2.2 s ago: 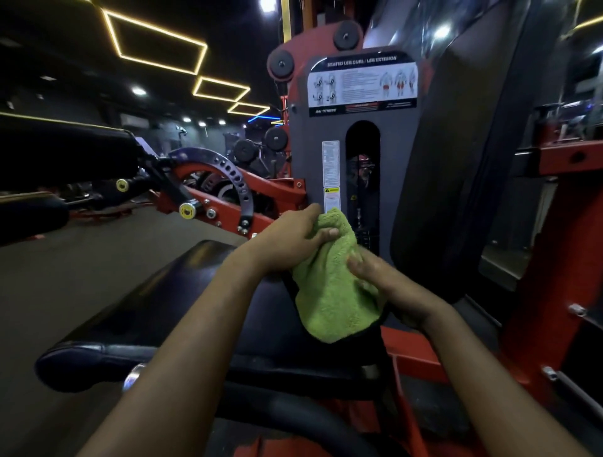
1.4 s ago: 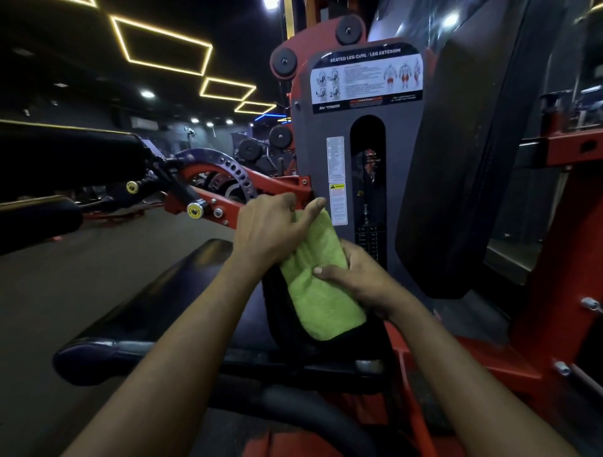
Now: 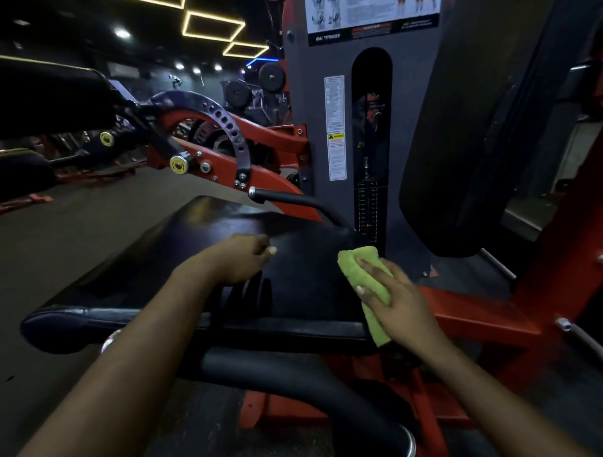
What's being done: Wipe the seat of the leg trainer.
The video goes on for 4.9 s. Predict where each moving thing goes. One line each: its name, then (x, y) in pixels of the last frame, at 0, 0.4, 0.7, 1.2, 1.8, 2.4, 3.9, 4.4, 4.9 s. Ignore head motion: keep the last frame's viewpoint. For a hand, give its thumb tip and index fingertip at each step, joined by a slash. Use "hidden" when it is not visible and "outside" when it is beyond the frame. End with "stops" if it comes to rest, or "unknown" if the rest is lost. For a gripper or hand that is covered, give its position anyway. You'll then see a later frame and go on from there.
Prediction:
green microfiber cloth: (367, 285) (372, 291) (377, 293) (361, 243) (324, 222) (251, 206) (169, 219) (150, 234) (136, 237)
left hand: (274, 247)/(264, 259) (280, 248)/(279, 248) (284, 242)/(281, 239) (284, 236)/(281, 242) (252, 223)/(251, 224) (193, 220)/(193, 220) (138, 234)/(138, 238) (106, 252)/(108, 262) (23, 256)/(41, 286)
right hand: (353, 288)/(354, 256) (374, 271)/(383, 253) (374, 279)/(393, 263) (356, 227)/(371, 229) (310, 213)/(322, 218) (240, 194)/(247, 197) (160, 220)/(164, 218) (149, 233)/(153, 232) (129, 227)/(137, 225)

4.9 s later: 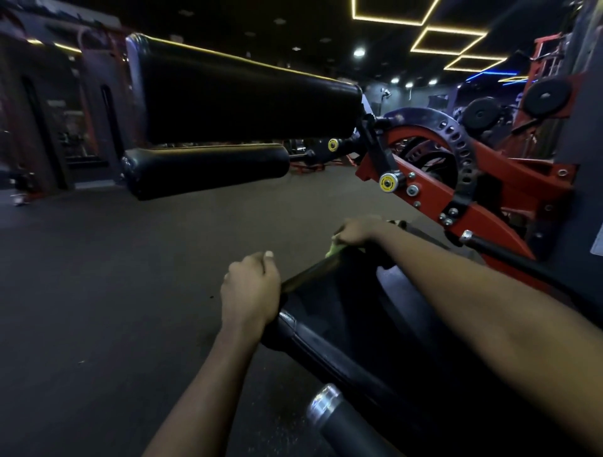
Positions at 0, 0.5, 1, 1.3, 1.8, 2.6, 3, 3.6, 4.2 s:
green microfiber cloth: (335, 249) (347, 251) (263, 312) (254, 316) (285, 324) (355, 363) outside outside outside
left hand: (267, 248)/(268, 279) (251, 245)/(256, 263) (179, 264)/(191, 285) (188, 264)/(196, 288) (239, 254)/(241, 277) (281, 276)/(279, 279) (372, 304)/(367, 296) (457, 335)/(446, 327) (532, 402)/(531, 394)
right hand: (334, 238)/(339, 237) (274, 264)/(275, 257) (260, 357)/(241, 342) (270, 353)/(252, 347) (288, 354)/(261, 333) (374, 407)/(338, 373) outside outside outside

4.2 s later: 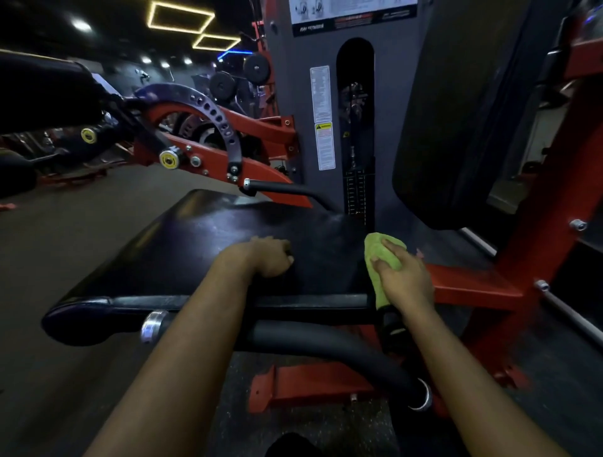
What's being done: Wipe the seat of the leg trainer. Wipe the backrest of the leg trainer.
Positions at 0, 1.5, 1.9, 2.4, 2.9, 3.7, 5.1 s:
green microfiber cloth: (383, 270) (346, 184) (381, 160) (445, 167) (450, 179) (407, 177) (396, 169)
left hand: (289, 252)/(293, 251) (339, 167)/(333, 153) (392, 137)/(370, 142) (455, 152)/(438, 117) (465, 160)/(449, 129) (406, 152)/(395, 139) (395, 151)/(391, 142)
right hand: (376, 255)/(385, 237) (348, 158)/(350, 144) (558, 58)/(562, 62) (532, 91)/(525, 103) (535, 91)/(527, 105) (535, 102)/(512, 125) (533, 106)/(511, 130)

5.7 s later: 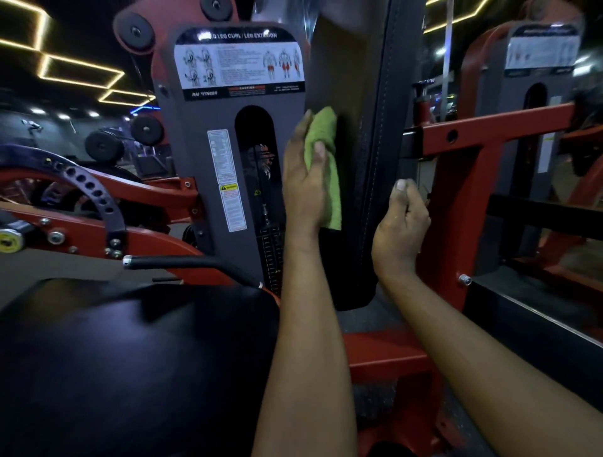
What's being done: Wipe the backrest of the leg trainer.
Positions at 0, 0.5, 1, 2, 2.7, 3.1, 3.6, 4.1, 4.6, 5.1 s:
green microfiber cloth: (326, 170) (346, 161) (324, 168) (316, 249) (306, 235) (345, 146) (361, 66) (356, 27) (367, 2) outside
left hand: (319, 148)/(310, 126) (358, 128)/(346, 94) (324, 143)/(314, 120) (307, 227)/(304, 207) (297, 217)/(289, 207) (346, 105)/(337, 72) (378, 13)/outside outside outside outside
right hand: (401, 184)/(391, 208) (409, 134)/(396, 153) (412, 142)/(396, 167) (411, 143)/(397, 169) (410, 144)/(395, 170) (410, 139)/(393, 162) (418, 82)/(406, 101) outside/(419, 15) outside outside/(406, 9)

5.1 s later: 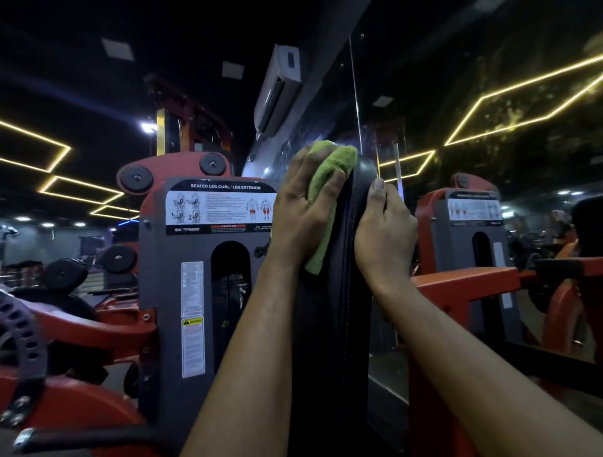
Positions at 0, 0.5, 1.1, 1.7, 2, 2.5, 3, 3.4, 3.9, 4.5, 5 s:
green microfiber cloth: (323, 198) (318, 198) (308, 193) (288, 230) (318, 202) (284, 235) (310, 249) (309, 250) (280, 270) (297, 262) (293, 289)
left hand: (338, 174)/(338, 154) (326, 172)/(327, 151) (313, 166)/(316, 159) (289, 202)/(289, 193) (327, 189)/(330, 165) (284, 213)/(276, 207) (321, 213)/(320, 188) (327, 227)/(325, 199) (278, 247)/(273, 235) (305, 230)/(304, 211) (288, 255)/(283, 242)

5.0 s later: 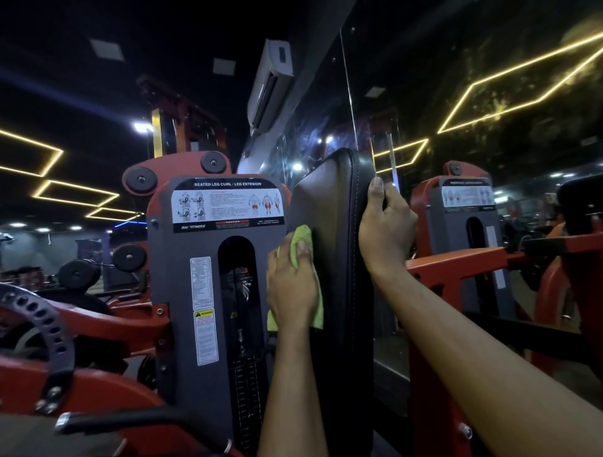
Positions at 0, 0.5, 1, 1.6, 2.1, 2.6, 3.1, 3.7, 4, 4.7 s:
green microfiber cloth: (303, 273) (293, 296) (315, 347) (310, 327) (288, 362) (281, 394) (324, 429) (322, 425) (343, 456) (351, 385)
left hand: (297, 243)/(292, 232) (287, 272)/(285, 259) (314, 310)/(306, 291) (306, 285)/(300, 273) (281, 330)/(274, 319) (272, 364)/(268, 355) (332, 388)/(313, 359) (362, 399)/(325, 367) (379, 428)/(348, 394) (374, 353)/(347, 323)
right hand: (379, 179)/(364, 204) (379, 179)/(364, 205) (377, 236)/(364, 253) (378, 254)/(362, 274) (377, 256)/(361, 275) (379, 262)/(360, 280) (380, 265)/(363, 282) (401, 313)/(387, 270) (402, 294)/(395, 278) (391, 289)/(390, 273)

